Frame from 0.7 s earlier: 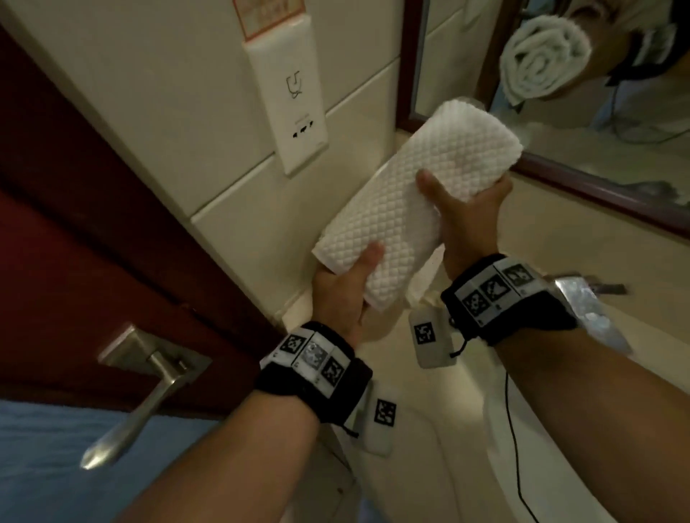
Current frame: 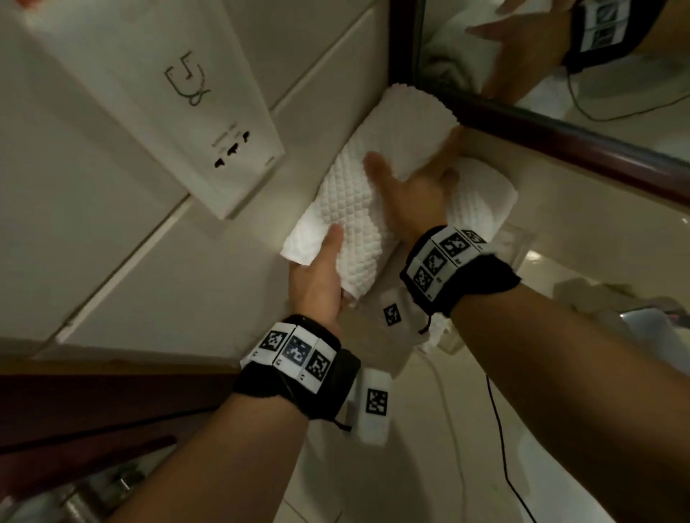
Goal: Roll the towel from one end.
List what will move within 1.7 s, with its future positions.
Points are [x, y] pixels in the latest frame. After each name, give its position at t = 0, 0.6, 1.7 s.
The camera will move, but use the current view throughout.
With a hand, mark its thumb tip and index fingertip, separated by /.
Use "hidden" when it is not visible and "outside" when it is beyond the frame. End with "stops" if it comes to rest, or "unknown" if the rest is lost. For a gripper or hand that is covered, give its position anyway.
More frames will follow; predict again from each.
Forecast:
left hand: [342, 225]/[332, 230] [334, 224]/[331, 233] [312, 254]/[310, 265]
right hand: [371, 153]/[460, 134] [383, 147]/[461, 134] [362, 195]/[403, 166]

